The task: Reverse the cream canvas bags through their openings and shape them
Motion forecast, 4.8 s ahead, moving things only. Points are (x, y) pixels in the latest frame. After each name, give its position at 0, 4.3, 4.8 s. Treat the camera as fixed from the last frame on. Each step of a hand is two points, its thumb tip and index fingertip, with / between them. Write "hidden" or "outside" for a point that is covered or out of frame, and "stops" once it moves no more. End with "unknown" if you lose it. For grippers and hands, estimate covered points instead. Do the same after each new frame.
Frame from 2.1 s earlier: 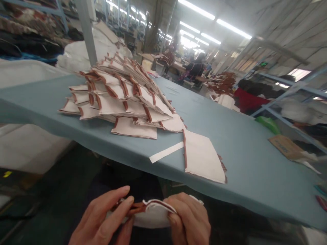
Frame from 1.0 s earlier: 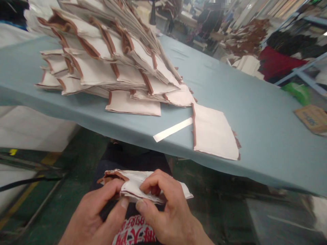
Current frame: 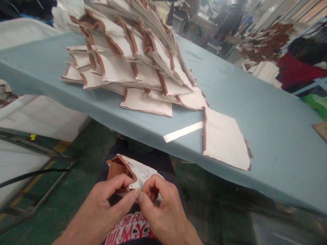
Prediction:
cream canvas bag with brown lining: (135, 176) hidden (154, 171)
flat cream canvas piece with brown trim: (225, 140) (237, 77) (180, 74)
right hand: (137, 194)/(144, 203) (273, 28)/(264, 28) (201, 106)/(200, 109)

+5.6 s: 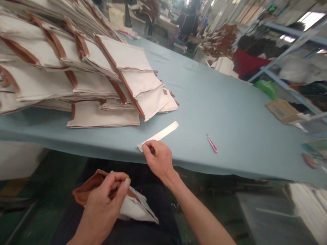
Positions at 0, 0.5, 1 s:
left hand: (127, 178)/(126, 183) (141, 153)/(141, 144) (139, 152)/(138, 158)

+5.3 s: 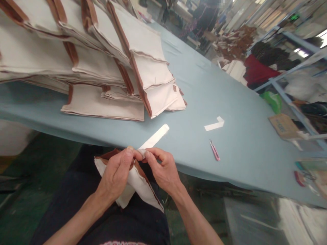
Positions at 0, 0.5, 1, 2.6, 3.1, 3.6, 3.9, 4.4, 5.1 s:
cream canvas bag with brown lining: (133, 182) (133, 182) (133, 182) (133, 182) (133, 182) (133, 182) (133, 182) (133, 182) (90, 244)
straight white fabric strip: (155, 138) (155, 138) (153, 141) (157, 130) stops
long white fabric strip: hidden hidden (142, 159) (263, 126) (251, 135) (130, 244) (131, 210) (110, 230) (109, 221)
right hand: (144, 153)/(139, 157) (137, 158)/(142, 165) (142, 157)/(139, 169) (297, 120)/(285, 126) (288, 128)/(248, 138) (195, 240)/(177, 242) (173, 227)/(164, 225) (133, 238)/(130, 223) (105, 217)/(109, 228)

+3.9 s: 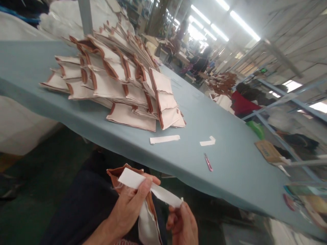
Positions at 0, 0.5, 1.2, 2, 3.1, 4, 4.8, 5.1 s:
cream canvas bag with brown lining: (143, 211) (143, 211) (120, 209) (126, 200) (124, 198) (123, 188) (119, 201) (121, 199)
long white fabric strip: (151, 187) (146, 185) (131, 198) (150, 212) (134, 196) (136, 198) (132, 227) (142, 229)
left hand: (148, 177)/(155, 186) (161, 188)/(163, 202) (103, 190)/(98, 217) (131, 188)/(130, 201) (135, 189)/(127, 209) (131, 198)/(132, 203) (128, 204)/(125, 210) (132, 204)/(133, 209)
right hand: (179, 202)/(170, 210) (161, 186)/(158, 182) (132, 190)/(128, 208) (147, 202)/(147, 215) (135, 191)/(135, 198) (134, 192)/(136, 198) (128, 198)/(132, 204) (144, 186)/(143, 189)

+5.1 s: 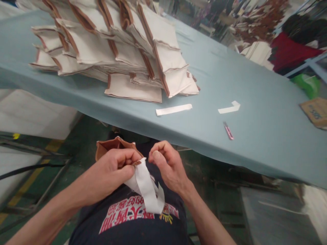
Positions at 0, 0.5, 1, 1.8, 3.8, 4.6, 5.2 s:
cream canvas bag with brown lining: (128, 167) (134, 165) (133, 170) (131, 175) (123, 203) (138, 197) (143, 192)
long white fabric strip: (148, 191) (145, 205) (141, 205) (138, 219) hidden hidden hidden
left hand: (136, 170)/(139, 175) (138, 174)/(143, 170) (127, 171)/(140, 171) unknown
right hand: (147, 155)/(148, 158) (134, 171)/(149, 175) (141, 162)/(149, 176) (136, 183)/(149, 190) (147, 173)/(155, 179) (159, 161)/(171, 172) (152, 169)/(158, 159)

